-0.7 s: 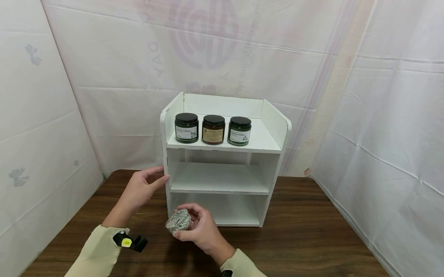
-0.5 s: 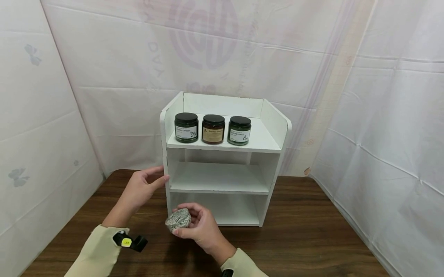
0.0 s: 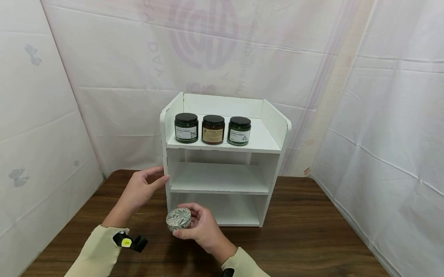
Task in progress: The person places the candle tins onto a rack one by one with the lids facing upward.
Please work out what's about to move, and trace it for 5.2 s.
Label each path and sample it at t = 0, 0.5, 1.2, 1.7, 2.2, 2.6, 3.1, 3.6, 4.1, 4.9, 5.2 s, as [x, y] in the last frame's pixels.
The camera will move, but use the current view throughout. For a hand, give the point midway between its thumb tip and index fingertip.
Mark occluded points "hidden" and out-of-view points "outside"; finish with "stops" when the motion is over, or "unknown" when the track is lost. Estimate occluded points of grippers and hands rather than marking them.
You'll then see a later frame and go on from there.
small round patterned candle tin: [178, 219] [179, 219] [179, 219] [180, 220] [185, 217] [189, 214] [195, 208] [203, 203] [214, 196] [233, 178] [242, 169]
right hand: [170, 221] [169, 220] [170, 221] [171, 221] [175, 219] [179, 216] [186, 209] [194, 203] [205, 195] [226, 178] [235, 168]

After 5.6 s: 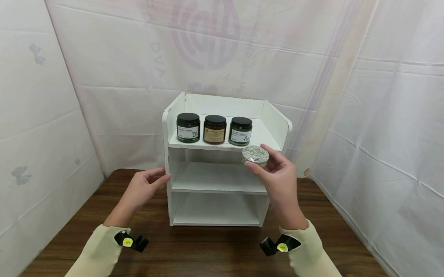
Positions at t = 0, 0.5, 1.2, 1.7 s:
small round patterned candle tin: [255, 156] [263, 146] [264, 140] [263, 137]
right hand: [248, 154] [256, 143] [258, 137] [257, 140]

